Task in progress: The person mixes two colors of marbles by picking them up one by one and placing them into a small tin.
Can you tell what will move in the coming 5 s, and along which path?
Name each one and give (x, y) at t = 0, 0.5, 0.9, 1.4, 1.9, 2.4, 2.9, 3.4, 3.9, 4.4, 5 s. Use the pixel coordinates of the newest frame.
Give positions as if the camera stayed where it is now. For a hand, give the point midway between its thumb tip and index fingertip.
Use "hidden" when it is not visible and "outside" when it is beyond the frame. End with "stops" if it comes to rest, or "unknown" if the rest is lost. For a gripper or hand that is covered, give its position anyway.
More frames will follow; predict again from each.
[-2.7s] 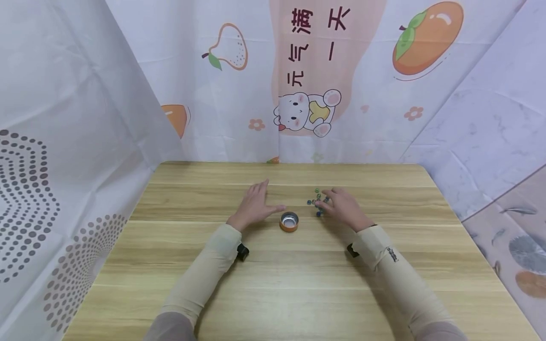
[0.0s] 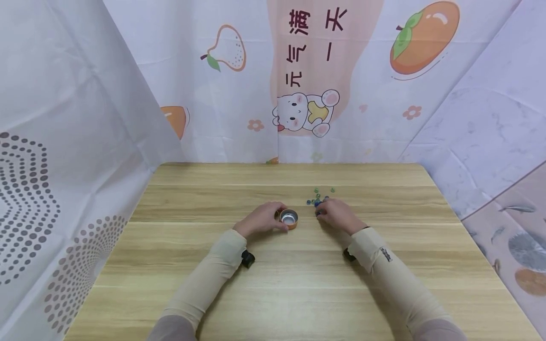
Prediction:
blue glass marble: (317, 213) (317, 211) (314, 209) (312, 207) (308, 206) (304, 206) (300, 208) (299, 210) (299, 210) (299, 210) (294, 216)
right hand: (316, 218) (315, 217) (312, 213) (310, 209) (306, 208) (302, 208) (298, 210) (297, 213) stops

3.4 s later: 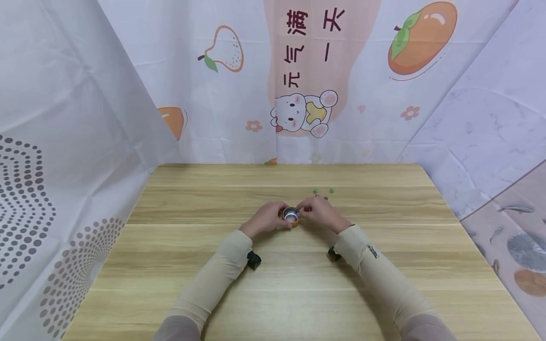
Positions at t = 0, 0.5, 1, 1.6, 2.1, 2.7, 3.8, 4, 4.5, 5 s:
right hand: (296, 214) (296, 215) (295, 215) (296, 216) (299, 208) (306, 203) (317, 212) (318, 212) stops

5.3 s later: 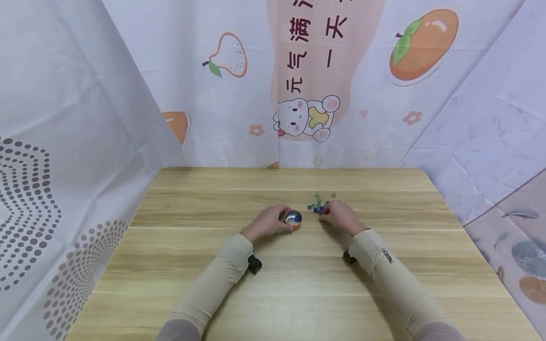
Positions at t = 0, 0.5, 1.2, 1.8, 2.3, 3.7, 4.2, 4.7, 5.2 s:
blue glass marble: (321, 211) (319, 212) (315, 210) (310, 209) (306, 209) (300, 215) (299, 217) (293, 216) (292, 216)
right hand: (320, 220) (319, 219) (315, 216) (309, 214) (304, 214) (298, 219) stops

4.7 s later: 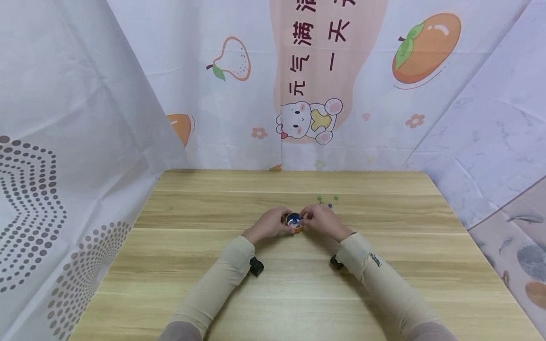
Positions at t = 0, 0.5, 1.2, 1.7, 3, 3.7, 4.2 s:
right hand: (298, 222) (299, 223) (306, 214) (318, 208) (329, 219) (326, 217) (325, 215)

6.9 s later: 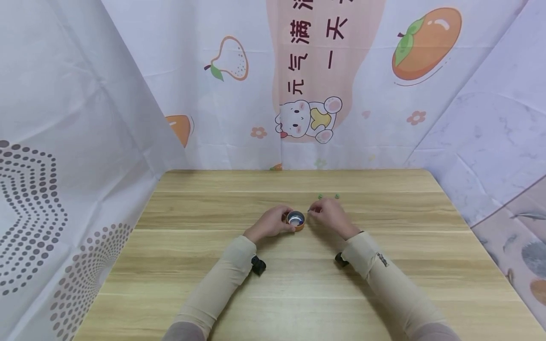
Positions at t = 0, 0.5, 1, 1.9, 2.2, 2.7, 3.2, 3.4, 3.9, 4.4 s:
green glass marble: (309, 211) (305, 214) (303, 217) (296, 222) (296, 222) hidden hidden hidden hidden hidden
right hand: (308, 214) (303, 217) (301, 220) (307, 217) (309, 217) (312, 212) (319, 206) (322, 203) (328, 204) (331, 207)

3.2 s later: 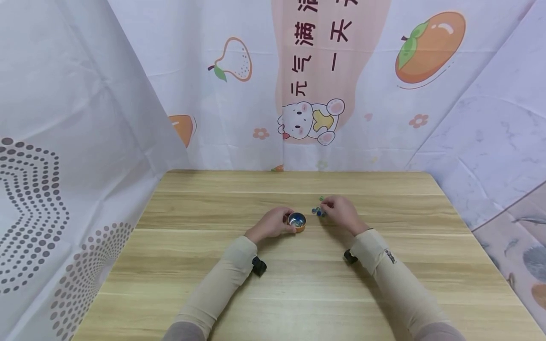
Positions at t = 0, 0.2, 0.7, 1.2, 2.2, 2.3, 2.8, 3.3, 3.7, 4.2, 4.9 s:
green glass marble: hidden hidden (332, 208) (332, 207) (332, 208) (331, 207) (329, 207) (325, 205) (320, 206) (313, 209) (306, 213)
right hand: (320, 207) (324, 204) (330, 205) (332, 208) (331, 210) (331, 210) (329, 210) (324, 208) (319, 209) (312, 212) (306, 216)

